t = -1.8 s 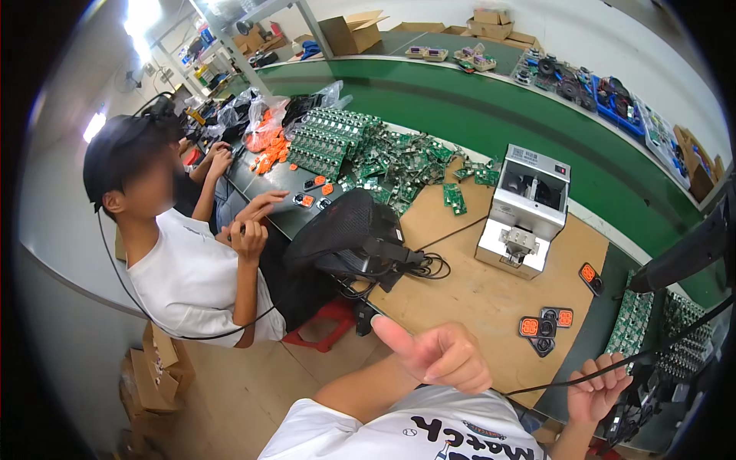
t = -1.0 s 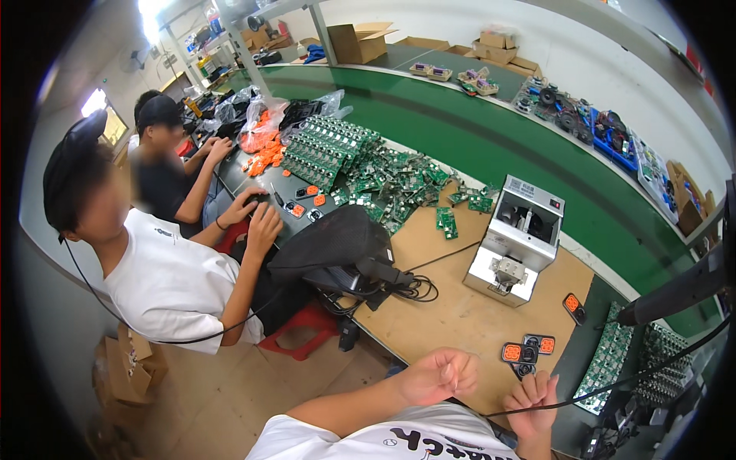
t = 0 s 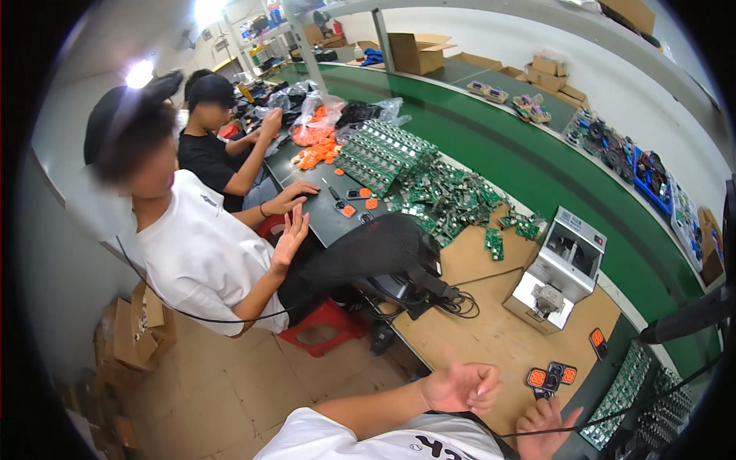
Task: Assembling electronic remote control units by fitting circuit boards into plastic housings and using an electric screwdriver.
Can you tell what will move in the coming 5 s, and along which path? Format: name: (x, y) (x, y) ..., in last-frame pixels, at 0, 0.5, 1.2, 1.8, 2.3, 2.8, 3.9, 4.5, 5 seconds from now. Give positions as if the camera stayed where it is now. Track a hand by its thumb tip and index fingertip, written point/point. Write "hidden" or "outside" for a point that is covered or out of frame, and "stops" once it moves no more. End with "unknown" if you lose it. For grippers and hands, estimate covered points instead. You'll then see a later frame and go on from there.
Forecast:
black remote housing with orange buttons: (543, 379) (543, 379) (542, 378) (556, 364) (574, 367) (561, 376) (574, 365) (575, 370) (574, 363)
small green circuit board: hidden hidden hidden (520, 354) (566, 376) (557, 378) (573, 373) (567, 375) (562, 377)
left hand: (456, 347)/(472, 391) (474, 353)/(470, 384) (497, 248)/(494, 231) (510, 335)/(519, 315) (554, 374)/(563, 359) (549, 375)/(563, 355) (566, 377)/(568, 361) (564, 377)/(566, 365) (570, 370)/(565, 364)
right hand: (586, 411)/(557, 404) (558, 421)/(555, 414) (543, 394)/(563, 377) (556, 373)/(555, 366) (572, 378)/(582, 364) (552, 390)/(570, 371) (574, 376)/(582, 362) (573, 378)/(581, 368) (575, 370)/(578, 362)

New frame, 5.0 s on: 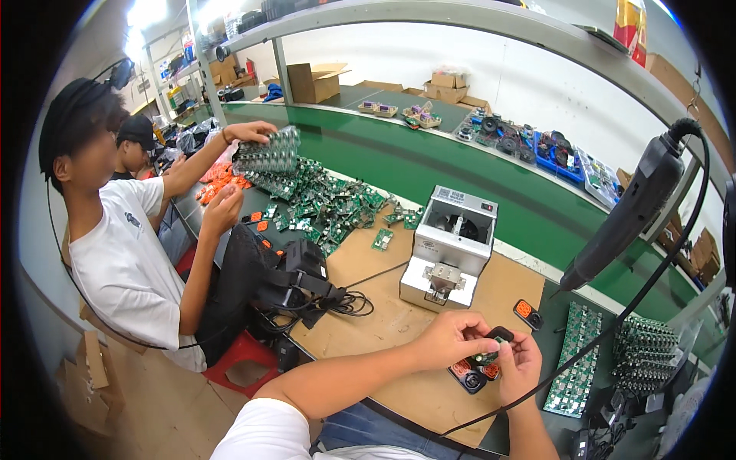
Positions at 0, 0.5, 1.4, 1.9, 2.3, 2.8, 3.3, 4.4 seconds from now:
black remote housing with orange buttons: (498, 337) (484, 352) (531, 341) (527, 353) stops
black remote housing with orange buttons: (467, 375) (467, 375) (467, 375) (468, 374) (464, 373) (512, 344) (516, 329) (512, 344)
small green circuit board: (489, 354) (483, 364) (531, 344) (529, 354) stops
small green circuit board: (383, 239) (383, 239) (383, 239) (389, 250) (395, 261) (493, 338) (502, 349) (507, 357)
left hand: (495, 345)/(488, 341) (487, 351)/(476, 337) (328, 245)/(354, 262) (383, 238)/(371, 226) (392, 271)/(390, 256) (489, 336)/(499, 318) (494, 350)/(490, 339) (492, 372)/(496, 340)
right hand: (503, 345)/(505, 336) (499, 342)/(490, 340) (517, 341)/(532, 326) (463, 383)/(480, 341) (468, 393)/(488, 375) (523, 334)/(521, 320) (517, 340)/(516, 322) (507, 368)/(520, 338)

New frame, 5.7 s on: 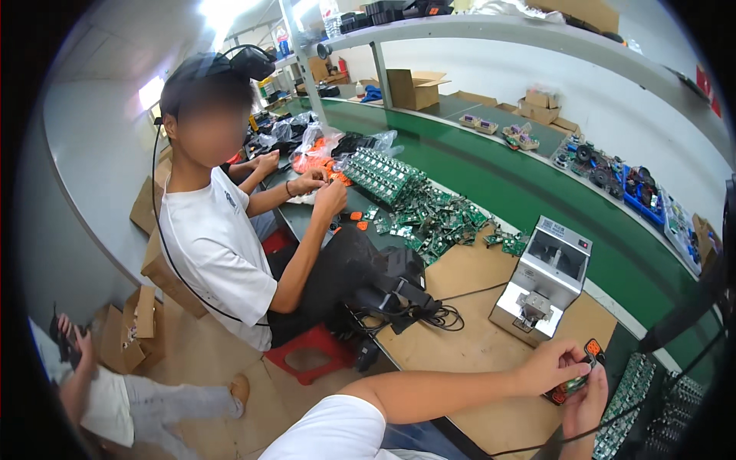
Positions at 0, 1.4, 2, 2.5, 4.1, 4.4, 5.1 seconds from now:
gray electric screwdriver: hidden (550, 251) (597, 366) (598, 368) hidden hidden (609, 373)
black remote housing with orange buttons: (578, 374) (558, 400) (552, 395) hidden hidden hidden (565, 393)
small green circuit board: (574, 383) (546, 404) (535, 400) hidden hidden hidden (547, 398)
left hand: (584, 370)/(574, 367) (569, 249)/(563, 269) (590, 407)/(589, 379) (585, 422)/(587, 381) unknown
right hand: (600, 369)/(593, 360) (578, 380)/(542, 389) (566, 380)/(530, 387) unknown

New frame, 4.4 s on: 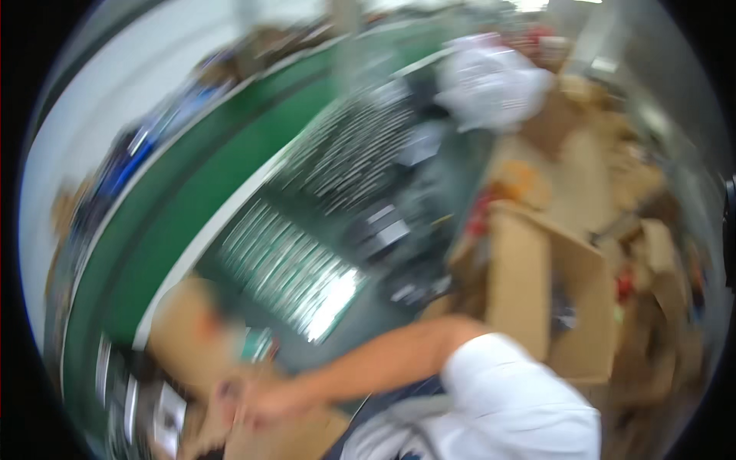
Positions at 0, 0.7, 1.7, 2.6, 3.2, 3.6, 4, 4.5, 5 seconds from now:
gray electric screwdriver: hidden outside hidden (130, 456) hidden hidden hidden hidden outside
black remote housing with orange buttons: (258, 345) (258, 345) (258, 345) (258, 345) (261, 341) (262, 338) (242, 408) (230, 365) (242, 379)
black remote housing with orange buttons: hidden (253, 397) (211, 369) (194, 354) stops
black remote housing with orange buttons: (215, 322) (215, 322) (215, 322) (230, 308) (207, 357) (222, 340) stops
small green circuit board: (256, 344) (256, 344) (256, 344) (256, 344) (259, 339) (260, 336) (239, 405) (225, 368) (243, 386)
right hand: (217, 403)/(221, 410) (242, 360)/(246, 403) (216, 362)/(215, 349) (239, 320)/(233, 295) (216, 369)/(204, 356) (282, 350)/(265, 317) (263, 418)/(236, 399) (231, 355)/(220, 362) (237, 338)/(244, 393)

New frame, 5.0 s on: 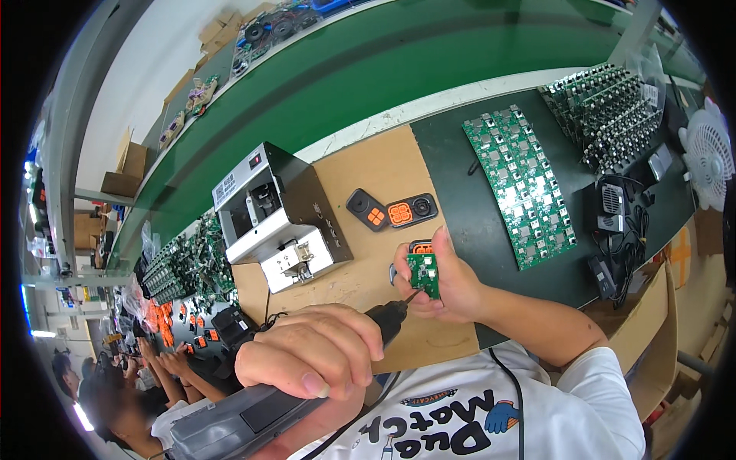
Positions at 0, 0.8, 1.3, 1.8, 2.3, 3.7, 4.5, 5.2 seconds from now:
gray electric screwdriver: (287, 397) (320, 391) (325, 388) (296, 381) (219, 164) stops
black remote housing with orange buttons: (423, 267) (419, 270) (424, 274) (425, 272) (455, 286) (380, 245) (366, 189) (366, 189)
black remote housing with orange buttons: (412, 210) (412, 210) (412, 210) (412, 210) (412, 210) (411, 209) (459, 262) (417, 295)
small green circuit board: (423, 275) (418, 276) (423, 279) (418, 277) hidden (379, 243) (364, 189) (364, 189)
left hand: outside/(309, 386) outside/(337, 375) outside/(360, 370) (265, 450)/(351, 339) (313, 283)/(314, 248) (376, 270)/(376, 252) (221, 240)/(219, 236) (396, 332)/(383, 338)
right hand: (444, 221)/(411, 279) (434, 230)/(405, 280) (440, 235)/(410, 282) (441, 230)/(409, 280) (474, 319)/(470, 248) (423, 211)/(418, 189) (481, 240)/(469, 236) (428, 303)/(420, 268)

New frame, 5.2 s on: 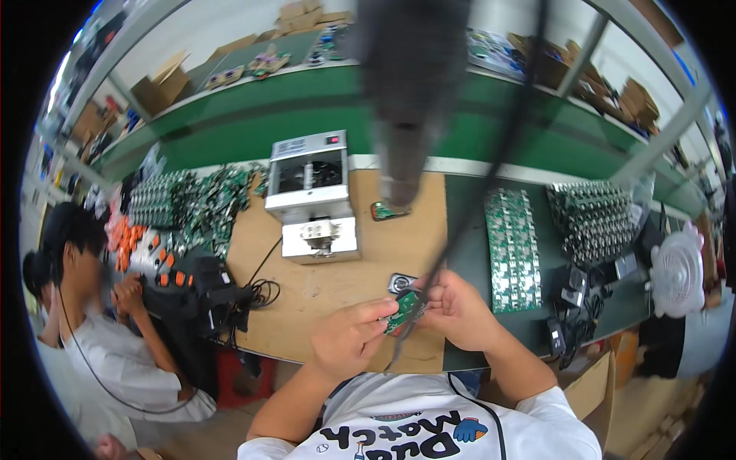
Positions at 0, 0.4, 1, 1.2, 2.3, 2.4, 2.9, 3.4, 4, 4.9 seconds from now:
gray electric screwdriver: (408, 86) (408, 86) (408, 86) (408, 86) (408, 86) (408, 86) (246, 178) (244, 218) (301, 350) (279, 292)
black remote housing with orange buttons: (414, 301) (415, 328) (433, 326) (450, 323) (455, 317) (478, 314) (456, 260) (420, 281) (417, 295) (417, 289)
small green circuit board: (403, 310) (410, 309) (430, 334) (443, 329) (446, 324) (476, 315) (457, 256) (418, 282) (413, 301) (408, 291)
left hand: (387, 326)/(380, 325) (394, 325)/(393, 328) (428, 346)/(422, 316) (430, 334)/(429, 311) (400, 285)/(384, 269) (388, 243)/(320, 190) (269, 161)/(290, 169) (239, 229)/(288, 207) (355, 433)/(399, 311) (330, 364)/(413, 255)
right hand: (419, 312)/(422, 281) (423, 317)/(422, 286) (436, 349)/(437, 319) (447, 339)/(452, 310) (463, 312)/(456, 302) (501, 305)/(485, 297) (480, 226)/(443, 240) (445, 248)/(403, 276) (434, 270)/(398, 302) (431, 260)/(401, 279)

